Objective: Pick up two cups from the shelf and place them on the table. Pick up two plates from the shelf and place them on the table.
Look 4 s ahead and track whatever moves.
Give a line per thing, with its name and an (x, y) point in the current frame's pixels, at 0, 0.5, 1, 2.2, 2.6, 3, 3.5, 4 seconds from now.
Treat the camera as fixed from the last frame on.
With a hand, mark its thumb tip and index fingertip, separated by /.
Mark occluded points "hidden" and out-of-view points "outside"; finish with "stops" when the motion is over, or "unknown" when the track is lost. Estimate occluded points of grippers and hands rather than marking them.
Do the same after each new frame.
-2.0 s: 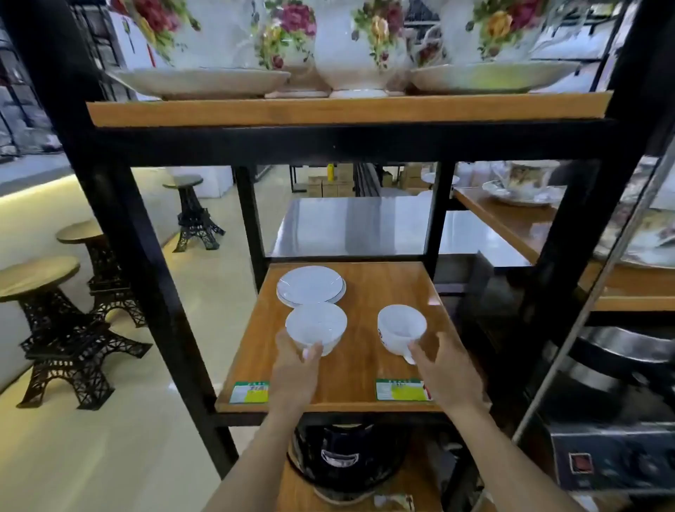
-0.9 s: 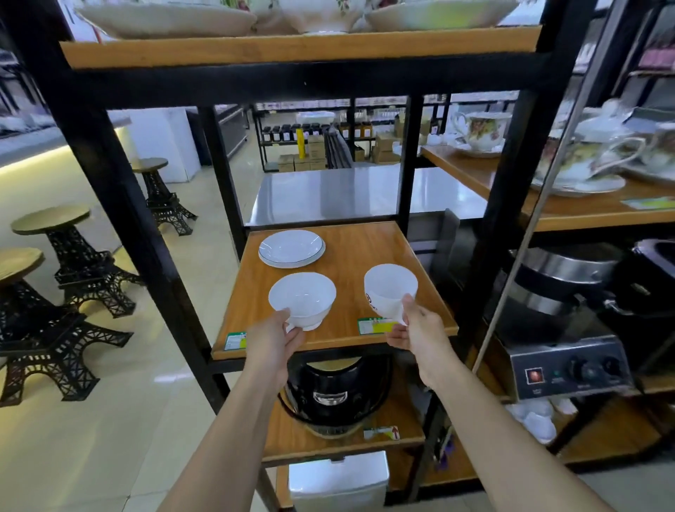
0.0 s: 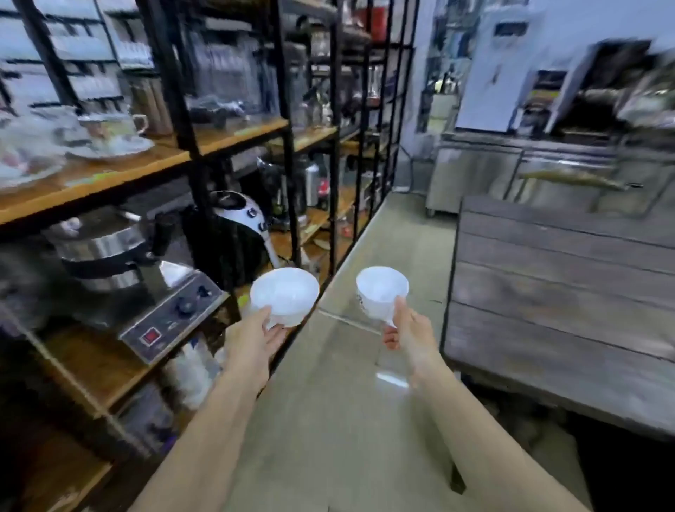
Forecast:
wide white cup: (285, 296) (489, 276) (538, 269) (538, 286) stops
small white cup with dark print: (382, 292) (609, 301) (634, 292) (609, 307) stops
left hand: (272, 308)/(266, 309) (485, 281)/(480, 283) (535, 270)/(531, 274) (542, 294)/(545, 304) (531, 284)/(513, 291) (488, 283)/(455, 272) (209, 352)/(172, 341) outside
right hand: (396, 296)/(383, 313) (629, 308)/(604, 317) (650, 298)/(630, 308) (621, 314)/(609, 327) (634, 294)/(635, 305) (532, 287)/(544, 263) (275, 330)/(281, 278) outside

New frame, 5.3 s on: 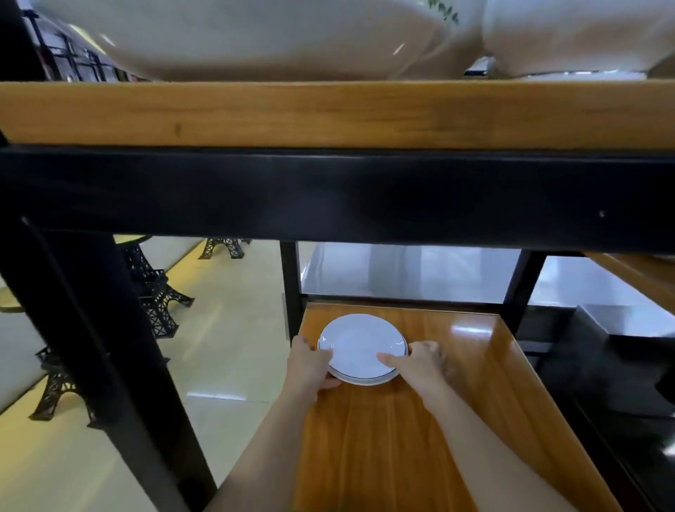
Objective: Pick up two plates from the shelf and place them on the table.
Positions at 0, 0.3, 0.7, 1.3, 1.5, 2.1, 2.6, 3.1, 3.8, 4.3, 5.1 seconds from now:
white saucer with dark rim: (362, 345) (364, 348) (373, 372) outside outside hidden hidden hidden hidden hidden hidden
plain white plate: (362, 354) (364, 355) (374, 381) outside outside hidden hidden hidden hidden hidden hidden
left hand: (329, 350)/(305, 336) (335, 359)/(334, 350) (344, 368)/(329, 360) outside outside unknown
right hand: (378, 351)/(402, 350) (380, 361)/(406, 346) (393, 385)/(421, 354) outside outside unknown

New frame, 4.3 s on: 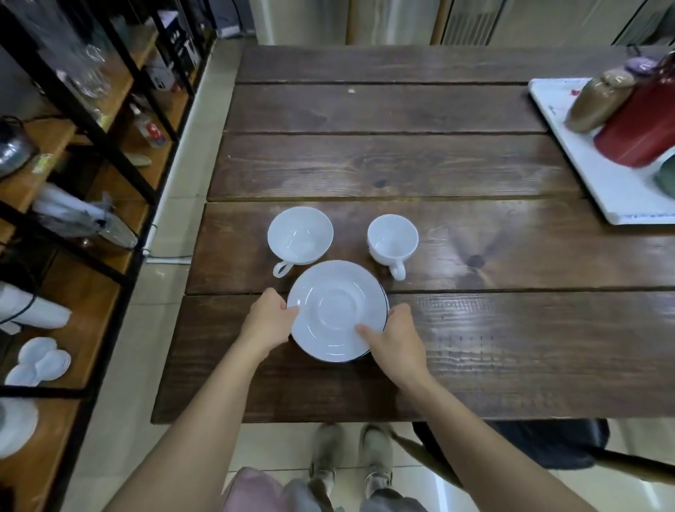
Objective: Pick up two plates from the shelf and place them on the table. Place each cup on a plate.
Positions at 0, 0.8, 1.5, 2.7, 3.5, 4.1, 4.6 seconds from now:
small white cup with dark print: (392, 241) (392, 241) (392, 241) (431, 233) (509, 298) (494, 300) (494, 300)
white saucer with dark rim: (337, 310) (494, 312) (486, 312) stops
left hand: (296, 303)/(288, 310) (463, 311)/(453, 311) (421, 250)/(416, 249) (440, 262)/(421, 220) (497, 326)/(498, 275) (382, 209)/(365, 167) (294, 231)/(283, 213)
right hand: (359, 321)/(383, 313) (519, 322)/(542, 317) (519, 270)/(534, 260) (424, 261)/(436, 216) (497, 327)/(512, 285) (413, 253)/(428, 204) (293, 246)/(310, 220)

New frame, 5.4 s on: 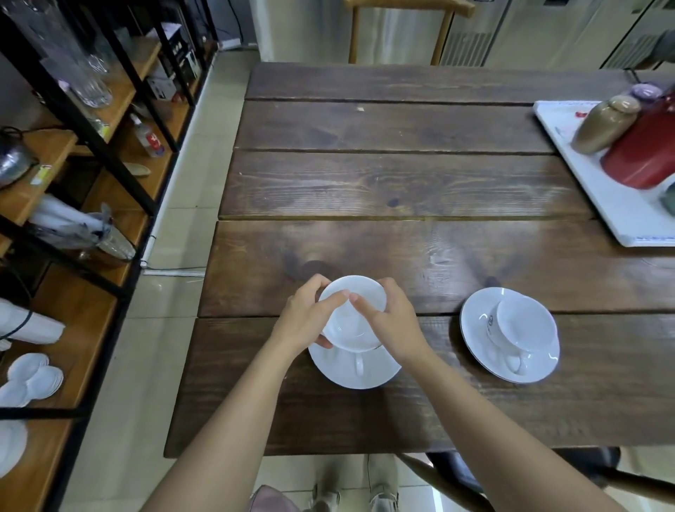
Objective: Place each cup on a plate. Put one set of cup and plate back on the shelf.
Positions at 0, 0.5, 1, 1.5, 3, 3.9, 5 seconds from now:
left hand: (345, 290)/(336, 295) (348, 305)/(339, 304) (332, 301)/(315, 310) (319, 313)/(309, 322) unknown
right hand: (351, 289)/(365, 283) (357, 307)/(375, 297) (383, 306)/(399, 321) (373, 317)/(390, 318) unknown

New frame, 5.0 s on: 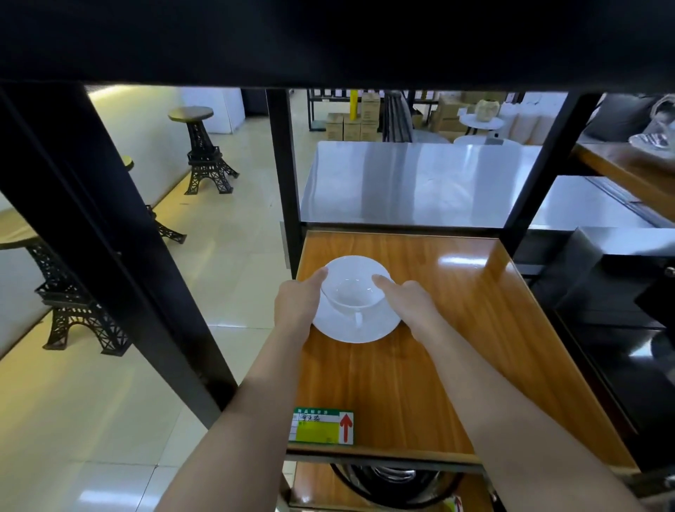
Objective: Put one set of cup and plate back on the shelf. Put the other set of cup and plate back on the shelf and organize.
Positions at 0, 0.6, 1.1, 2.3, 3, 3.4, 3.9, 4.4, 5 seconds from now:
left hand: (323, 266)/(316, 284) (361, 298)/(334, 275) outside/(508, 437) unknown
right hand: (376, 275)/(388, 290) (414, 309)/(455, 271) outside/(625, 442) unknown

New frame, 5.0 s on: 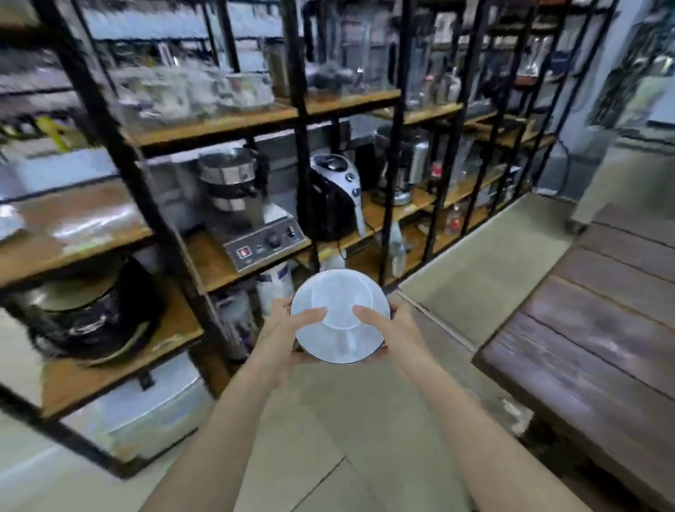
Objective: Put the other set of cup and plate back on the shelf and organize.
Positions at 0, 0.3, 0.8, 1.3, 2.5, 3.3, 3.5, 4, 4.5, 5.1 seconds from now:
wide white cup: (4, 215) (4, 215) (4, 215) (4, 215) (4, 215) (4, 215) (4, 215) (4, 215) outside outside
small white cup with dark print: (341, 304) (162, 313) (48, 258) (50, 211) (75, 194) (63, 188) stops
white saucer with dark rim: (340, 317) (167, 325) (54, 268) (52, 218) (78, 202) (60, 195) stops
plain white plate: (7, 227) (7, 227) (7, 227) (7, 227) (7, 227) (7, 227) (7, 227) (7, 227) outside outside
left hand: (331, 309)/(313, 298) (146, 323)/(127, 318) (29, 268)/(15, 267) (36, 213)/(34, 216) (55, 187)/(51, 204) outside outside outside outside outside
right hand: (351, 308)/(372, 304) (174, 310)/(207, 298) (56, 252)/(89, 246) (60, 204)/(86, 204) (82, 184)/(111, 199) (43, 158)/(60, 160) outside/(6, 176) outside (3, 227)/(21, 228) (22, 230)/(26, 223)

